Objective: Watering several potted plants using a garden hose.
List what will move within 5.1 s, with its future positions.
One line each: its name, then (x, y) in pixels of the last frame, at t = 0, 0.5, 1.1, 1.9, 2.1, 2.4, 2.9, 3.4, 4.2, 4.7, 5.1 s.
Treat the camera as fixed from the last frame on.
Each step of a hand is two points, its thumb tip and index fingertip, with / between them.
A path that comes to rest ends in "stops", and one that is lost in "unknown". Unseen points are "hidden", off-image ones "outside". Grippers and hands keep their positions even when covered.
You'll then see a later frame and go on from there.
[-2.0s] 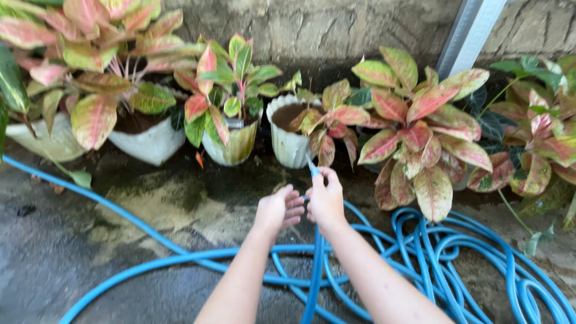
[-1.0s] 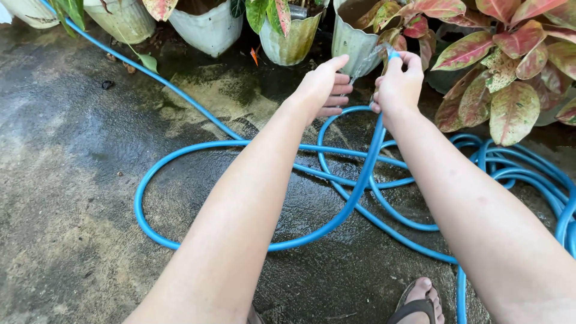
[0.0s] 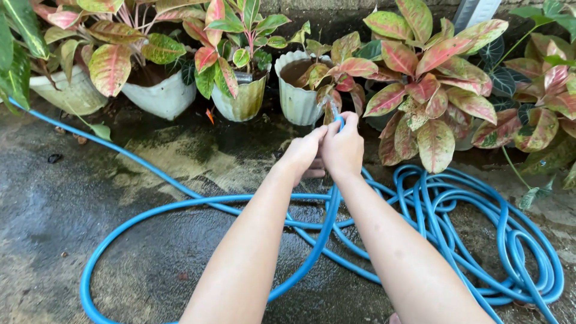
blue garden hose: (329, 221) (335, 228) (360, 211) (392, 209) (399, 211) (401, 214) (369, 224) (385, 221) (428, 241) (431, 247) (430, 242)
left hand: (324, 127)/(330, 145) (323, 136)/(330, 154) (350, 155)/(348, 172) (394, 162)/(390, 188) (392, 158)/(389, 185) (399, 162)/(397, 190) (400, 169)/(400, 194) (408, 174)/(401, 182) (432, 200)/(415, 228) (444, 186)/(432, 223) (441, 188)/(425, 224)
right hand: (337, 119)/(341, 117) (331, 128)/(337, 124) (383, 130)/(383, 130) (421, 118)/(419, 117) (426, 116)/(421, 113) (426, 119)/(423, 114) (423, 121)/(422, 119) (429, 125)/(428, 124) (469, 124)/(462, 125) (464, 122)/(458, 116) (459, 128)/(450, 124)

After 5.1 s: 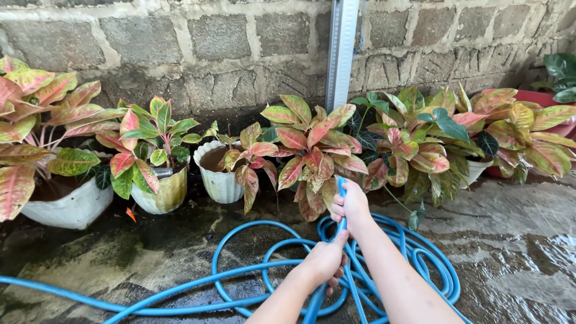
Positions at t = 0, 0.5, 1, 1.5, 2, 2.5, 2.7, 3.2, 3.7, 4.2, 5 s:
blue garden hose: (350, 279) (337, 267) (338, 264) (321, 264) stops
left hand: (344, 231)/(342, 265) (331, 208)/(341, 227) (331, 197)/(340, 217) (306, 187)/(324, 203) (294, 193)/(308, 204) (310, 200)/(324, 211) (313, 202)/(327, 219) (301, 200)/(316, 215) (299, 200)/(321, 212) (290, 201)/(308, 214) (295, 208)/(315, 224)
right hand: (344, 183)/(338, 181) (344, 188)/(338, 183) (345, 187)/(339, 186) (332, 181)/(325, 178) (335, 185)/(329, 183) (331, 187)/(326, 185) (331, 187)/(326, 184) (329, 187)/(325, 184) (329, 192)/(325, 189) (323, 195)/(319, 192) (328, 198)/(326, 194)

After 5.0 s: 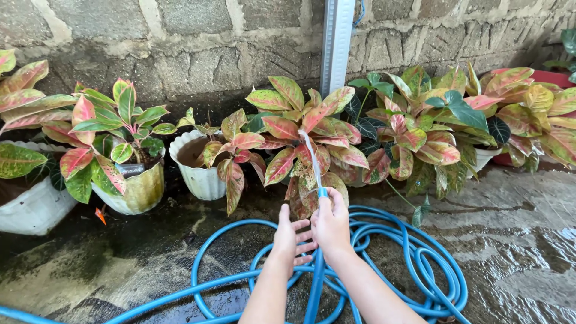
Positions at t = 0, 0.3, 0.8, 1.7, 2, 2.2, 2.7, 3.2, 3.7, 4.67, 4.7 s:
left hand: (286, 206)/(308, 222) (279, 206)/(297, 219) (305, 202)/(315, 211) (304, 199)/(317, 210) (303, 199)/(317, 210) (300, 197)/(317, 207) (292, 196)/(310, 204) (302, 200)/(311, 205) stops

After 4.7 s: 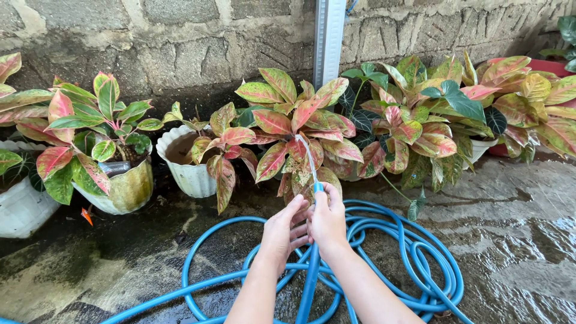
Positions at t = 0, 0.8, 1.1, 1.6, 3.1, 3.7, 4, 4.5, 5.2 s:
left hand: (298, 198)/(308, 204) (294, 197)/(303, 203) (295, 197)/(304, 203) (292, 196)/(302, 203) (284, 197)/(298, 205) stops

